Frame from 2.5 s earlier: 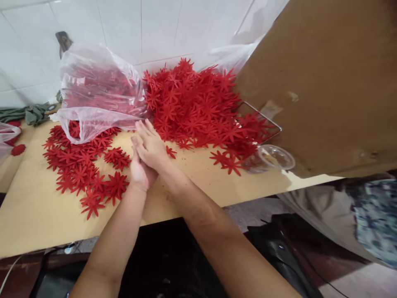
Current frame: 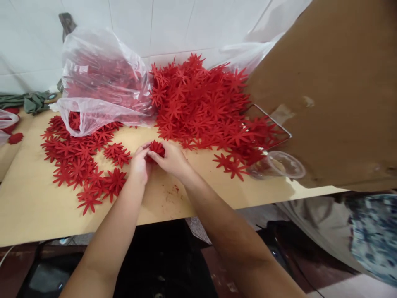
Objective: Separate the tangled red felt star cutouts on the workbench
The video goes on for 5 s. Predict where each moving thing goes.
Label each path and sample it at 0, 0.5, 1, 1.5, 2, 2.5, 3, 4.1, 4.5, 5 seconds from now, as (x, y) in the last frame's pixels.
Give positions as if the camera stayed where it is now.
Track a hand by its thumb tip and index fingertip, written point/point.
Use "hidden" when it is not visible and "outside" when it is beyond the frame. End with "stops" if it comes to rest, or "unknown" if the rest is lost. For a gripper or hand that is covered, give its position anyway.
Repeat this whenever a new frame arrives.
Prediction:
stack of red felt star cutouts: (156, 150) (164, 151) (169, 148) (162, 152) (166, 155) (166, 154) (167, 155) (164, 155) (171, 157) (164, 154)
left hand: (151, 149)/(152, 142) (159, 145)/(164, 145) (156, 144)/(160, 145) (157, 146)/(163, 140) (171, 149)/(168, 145) (169, 149)/(167, 148) (170, 148)/(167, 149) (164, 147)/(162, 147) (182, 154)/(175, 149) (167, 148)/(162, 148)
right hand: (150, 153)/(153, 152) (163, 139)/(162, 148) (168, 142)/(169, 141) (160, 160)/(165, 138) (170, 147)/(171, 143) (180, 141)/(184, 139) (198, 135)/(201, 139) (176, 147)/(183, 143) (177, 146)/(186, 147) (197, 136)/(202, 134)

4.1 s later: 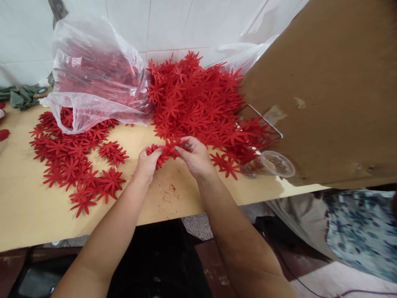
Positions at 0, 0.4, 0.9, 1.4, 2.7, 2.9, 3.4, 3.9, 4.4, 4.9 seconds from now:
stack of red felt star cutouts: (161, 154) (168, 157) (161, 153) (161, 154) (163, 156) (164, 155) (165, 151) (172, 153) (168, 151) (168, 152)
left hand: (161, 146)/(159, 147) (179, 153)/(172, 149) (164, 148)/(159, 147) (164, 147)/(164, 143) (170, 147)/(169, 146) (167, 145)/(168, 145) (172, 151)/(167, 145) (174, 154)/(173, 153) (166, 150)/(165, 150) (166, 150)/(167, 150)
right hand: (173, 147)/(180, 142) (174, 145)/(183, 147) (194, 136)/(199, 133) (166, 146)/(167, 145) (209, 123)/(197, 135) (213, 126)/(204, 128) (166, 150)/(164, 146) (180, 137)/(179, 150) (186, 136)/(185, 149) (183, 137)/(186, 150)

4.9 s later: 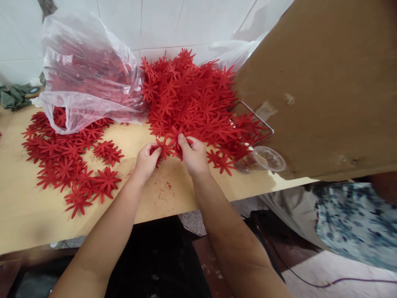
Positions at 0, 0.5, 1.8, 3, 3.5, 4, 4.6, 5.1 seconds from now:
stack of red felt star cutouts: (163, 150) (162, 151) (162, 148) (171, 155) stops
left hand: (161, 148)/(162, 148) (161, 148)/(162, 149) (160, 147)/(160, 146) (171, 155)/(170, 153) stops
right hand: (178, 135)/(181, 147) (183, 132)/(182, 148) (198, 124)/(188, 137) (184, 129)/(186, 139) (184, 135)/(189, 137) (185, 135)/(191, 136) (200, 128)/(204, 140) (194, 133)/(200, 135)

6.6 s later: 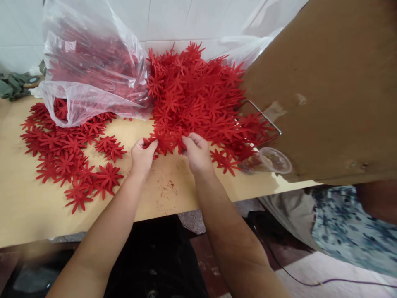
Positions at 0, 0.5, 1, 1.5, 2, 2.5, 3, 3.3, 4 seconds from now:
stack of red felt star cutouts: (160, 145) (167, 146) (168, 146) stops
left hand: (158, 141)/(156, 143) (166, 145)/(161, 146) stops
right hand: (177, 137)/(181, 143) (179, 141)/(184, 139) (177, 144)/(180, 139) (180, 142)/(183, 142) (199, 128)/(198, 141) (191, 131)/(191, 144) (194, 127)/(195, 130) unknown

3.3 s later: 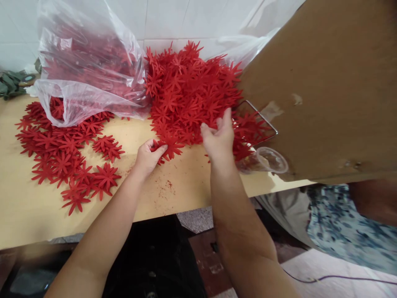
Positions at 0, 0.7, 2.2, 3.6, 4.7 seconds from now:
stack of red felt star cutouts: (167, 148) (166, 149) (159, 151) (165, 150) (169, 147)
left hand: (169, 145)/(164, 146) (168, 146)/(162, 146) (157, 150)/(159, 141) (161, 142)/(163, 136) (166, 155)/(168, 135)

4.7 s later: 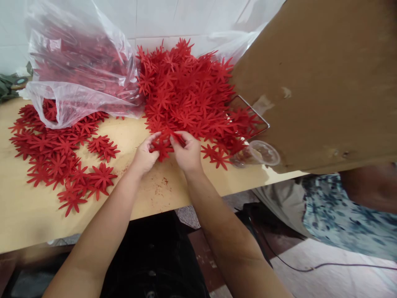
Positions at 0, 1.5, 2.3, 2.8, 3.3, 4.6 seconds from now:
left hand: (161, 153)/(162, 133) (160, 146)/(160, 141) (156, 146)/(157, 135) (163, 147)/(161, 143) (160, 146)/(159, 142) (165, 142)/(161, 145)
right hand: (172, 135)/(171, 132) (176, 131)/(177, 137) (176, 135)/(181, 136) (189, 124)/(185, 137) (198, 123)/(189, 138) (184, 124)/(182, 127)

